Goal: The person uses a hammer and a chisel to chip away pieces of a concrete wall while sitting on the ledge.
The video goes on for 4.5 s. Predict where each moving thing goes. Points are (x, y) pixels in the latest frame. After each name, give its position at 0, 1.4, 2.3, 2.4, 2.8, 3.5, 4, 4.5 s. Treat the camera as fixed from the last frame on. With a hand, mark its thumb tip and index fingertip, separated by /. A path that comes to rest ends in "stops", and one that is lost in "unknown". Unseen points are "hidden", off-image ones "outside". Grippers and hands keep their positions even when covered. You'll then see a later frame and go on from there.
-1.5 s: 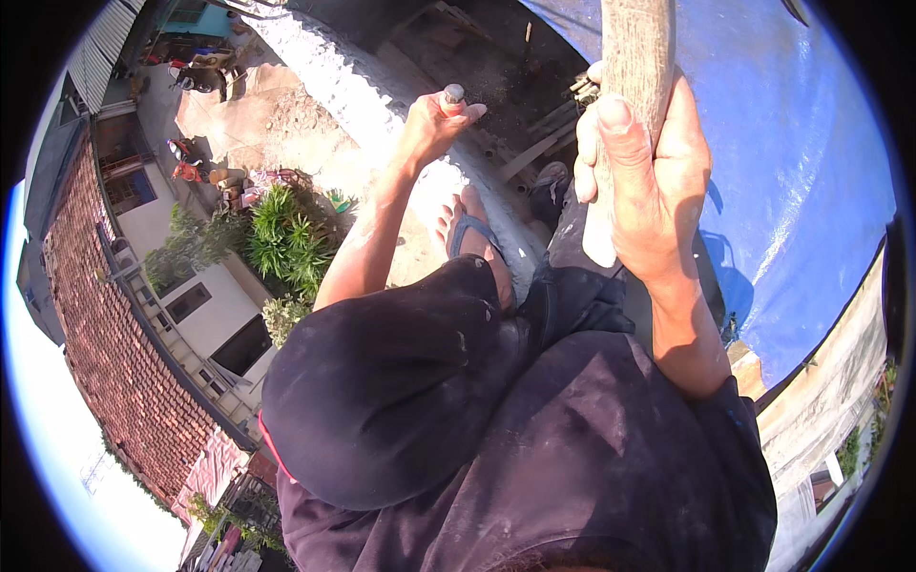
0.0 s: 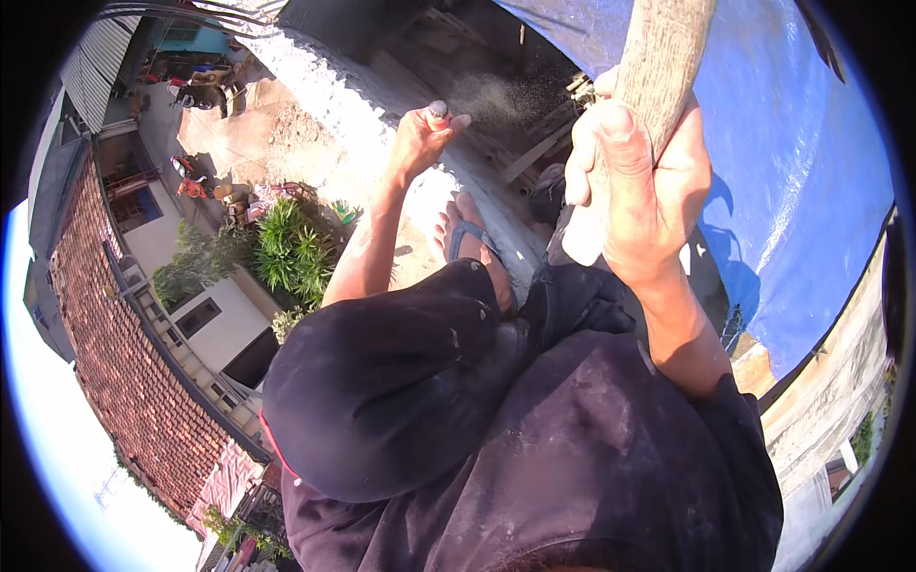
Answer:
claw hammer with wooden handle: (664, 57) (543, 171) (513, 124) (497, 118) (452, 117) (532, 86) (549, 41) (461, 99)
metal chisel with red-orange grip: (437, 122) (359, 115) (377, 137) (377, 132) (397, 119) (411, 110) (401, 96) (402, 102)
left hand: (465, 119)/(441, 135) (394, 97)/(383, 118) (410, 122)/(401, 140) (411, 120)/(402, 138) (426, 110)/(418, 128) (445, 97)/(431, 117) (433, 88)/(422, 105) (432, 96)/(428, 105)
right hand: (593, 115)/(599, 108) (541, 210)/(557, 209) (515, 176)/(538, 170) (501, 173)/(525, 164) (476, 150)/(497, 130) (529, 128)/(548, 136) (540, 80)/(552, 96) (475, 133)/(508, 128)

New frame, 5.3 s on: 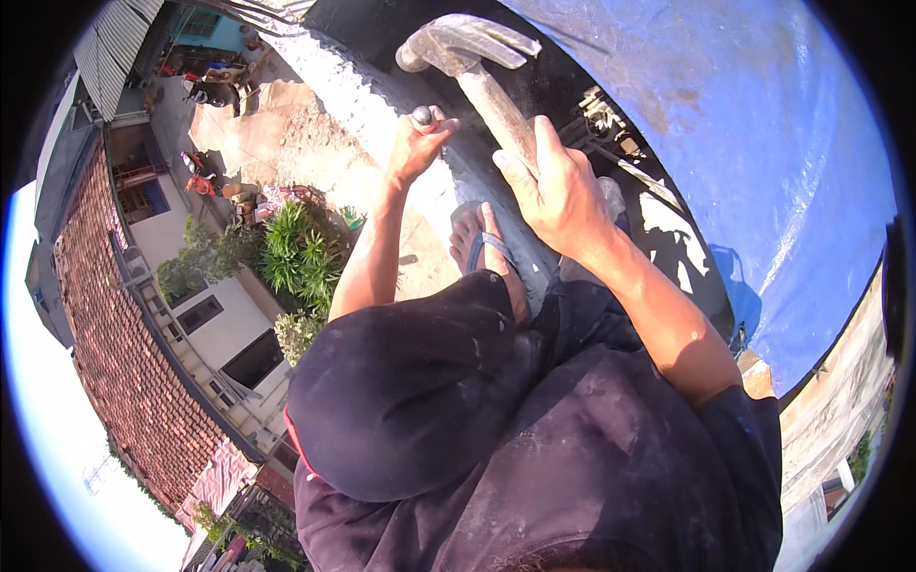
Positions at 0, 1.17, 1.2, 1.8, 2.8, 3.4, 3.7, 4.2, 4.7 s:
claw hammer with wooden handle: (501, 117) (476, 138) (472, 133) (536, 47) (517, 59) (530, 67) (560, 36) (505, 79) (494, 111)
metal chisel with red-orange grip: (424, 124) (414, 129) (411, 126) (437, 105) (424, 118) (425, 115) (440, 115) (424, 122) (413, 129)
left hand: (453, 123)/(442, 136) (440, 118)/(437, 129) (440, 119)/(435, 131) (464, 109)/(449, 120) (452, 120)/(440, 130) (456, 112)/(444, 126) (468, 113)/(453, 125) (457, 120)/(445, 134) (451, 124)/(441, 137)
right hand: (505, 157)/(529, 141) (492, 161)/(518, 153) (490, 159)/(517, 151) (509, 91)/(544, 107) (494, 121)/(529, 115) (517, 107)/(547, 121) (540, 59)/(556, 80) (509, 119)/(531, 112) (508, 148)/(536, 144)

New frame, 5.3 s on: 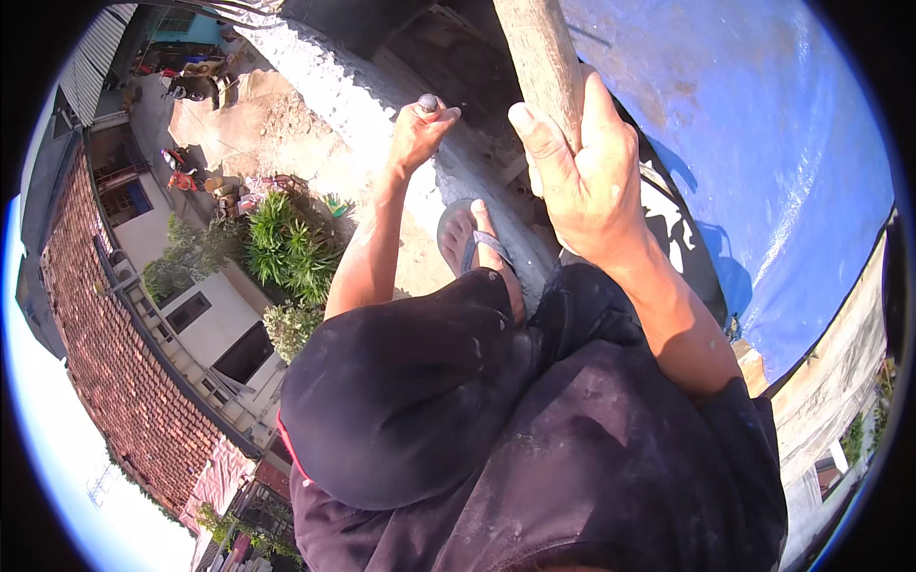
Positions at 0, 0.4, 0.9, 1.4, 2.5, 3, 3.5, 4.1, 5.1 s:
claw hammer with wooden handle: (544, 60) (520, 90) (561, 154) (562, 165) (571, 200) (572, 195) (578, 190) (572, 195) (585, 210)
metal chisel with red-orange grip: (428, 114) (423, 116) (370, 93) (329, 102) (375, 68) (383, 36) (446, 65) (369, 45) (436, 82)
left hand: (458, 111)/(445, 123) (452, 114)/(438, 126) (396, 73)/(382, 91) (375, 70)/(351, 79) (406, 61)/(387, 61) (402, 55)/(389, 36) (463, 79)/(447, 61) (387, 48)/(379, 30) (451, 84)/(450, 70)
right hand: (513, 124)/(544, 115) (508, 146)/(534, 133) (553, 187)/(569, 194) (557, 190)/(566, 199) (563, 213)/(569, 214) (562, 205)/(570, 209) (567, 203)/(576, 209) (565, 206)/(573, 212) (572, 223)/(580, 231)

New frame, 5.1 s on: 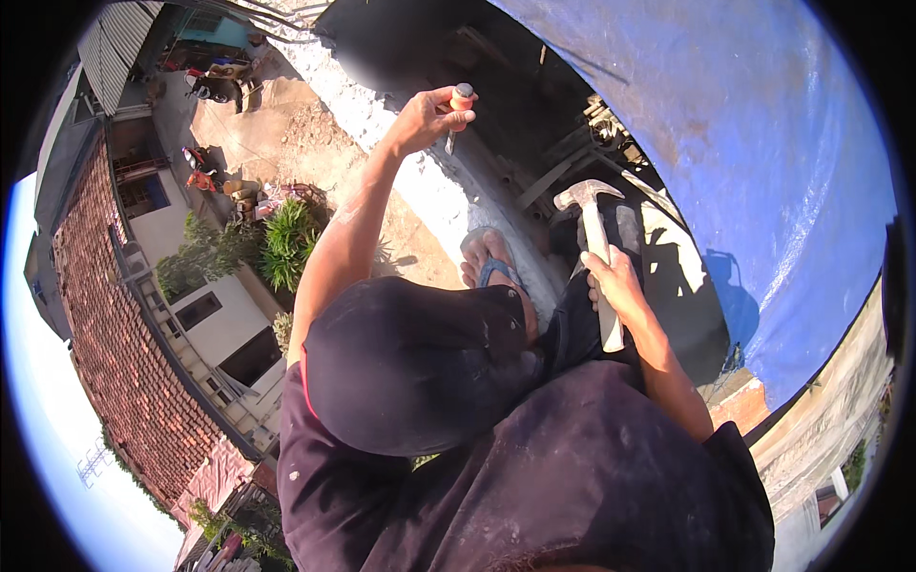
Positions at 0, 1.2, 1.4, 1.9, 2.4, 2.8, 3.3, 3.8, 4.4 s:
claw hammer with wooden handle: (595, 240) (608, 29) (525, 117) (521, 122) (512, 128) (520, 113) (514, 132) (513, 135) (532, 108)
metal chisel with red-orange grip: (458, 112) (462, 122) (464, 123) (464, 124) (465, 128) (454, 132) (459, 132) (454, 135) (436, 128)
left hand: (473, 114)/(471, 100) (476, 130)/(470, 123) (476, 131)/(471, 126) (476, 131)/(472, 125) (471, 135)/(466, 132) (462, 140)/(460, 135) (467, 141)/(464, 135) (460, 142)/(457, 138) (448, 133)/(445, 130)
right hand: (582, 253)/(590, 260) (570, 58)/(580, 69) (526, 135)/(547, 139) (524, 128)/(549, 132) (515, 151)/(540, 151) (517, 154)/(540, 148) (524, 149)/(547, 147) (514, 163)/(539, 156) (524, 140)/(551, 145)

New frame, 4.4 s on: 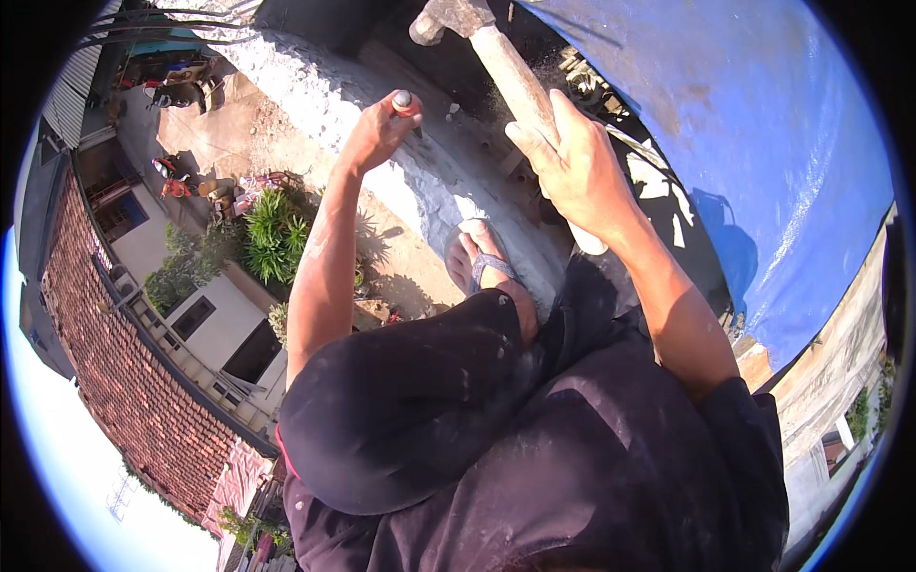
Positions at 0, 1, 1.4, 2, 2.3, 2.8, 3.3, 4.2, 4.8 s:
claw hammer with wooden handle: (518, 86) (494, 97) (494, 99) (488, 94) (493, 123) (486, 122) (497, 119) (547, 104) (554, 87)
metal chisel with red-orange grip: (406, 110) (441, 108) (437, 105) (427, 119) (432, 117) (431, 119) (428, 127) (413, 86) (432, 98)
left hand: (420, 115)/(417, 110) (446, 115)/(441, 108) (444, 114)/(438, 109) (434, 124)/(431, 109) (438, 127)/(436, 110) (436, 129)/(433, 112) (431, 130)/(432, 117) (428, 90)/(418, 83) (442, 108)/(434, 97)
right hand: (511, 127)/(543, 127) (500, 123)/(529, 119) (504, 116)/(531, 117) (491, 126)/(523, 123) (498, 147)/(522, 143) (488, 151)/(513, 148) (501, 154)/(526, 145) (524, 142)/(539, 154) (532, 119)/(546, 136)

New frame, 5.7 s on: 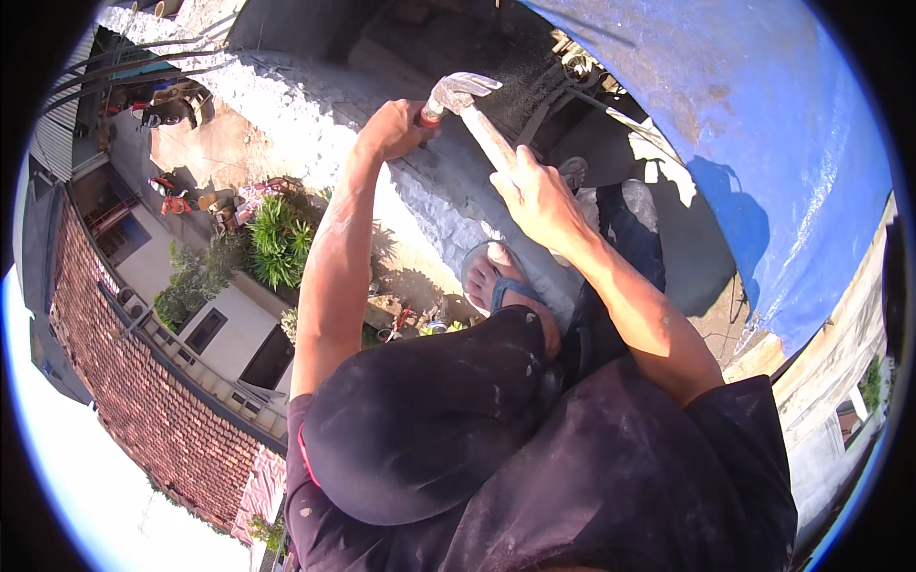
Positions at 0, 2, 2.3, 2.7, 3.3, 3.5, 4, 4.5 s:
claw hammer with wooden handle: (491, 144) (527, 87) (504, 127) (502, 127) (495, 156) (527, 143) (547, 151) (530, 136)
metal chisel with red-orange grip: (426, 122) (427, 121) (425, 125) (426, 128) (427, 130) (426, 124) (408, 96) (397, 93)
left hand: (434, 134)/(430, 119) (431, 135)/(427, 120) (425, 140)/(425, 125) (427, 139)/(425, 126) (431, 132)/(432, 123) (427, 132)/(424, 123) (418, 97)/(412, 89) (410, 95)/(401, 90)
right hand: (503, 168)/(525, 162) (515, 136)/(539, 140) (506, 164)/(528, 160) (502, 167)/(522, 161) (504, 182)/(522, 174) (517, 180)/(536, 171) (536, 188)/(552, 195) (521, 175)/(537, 183)

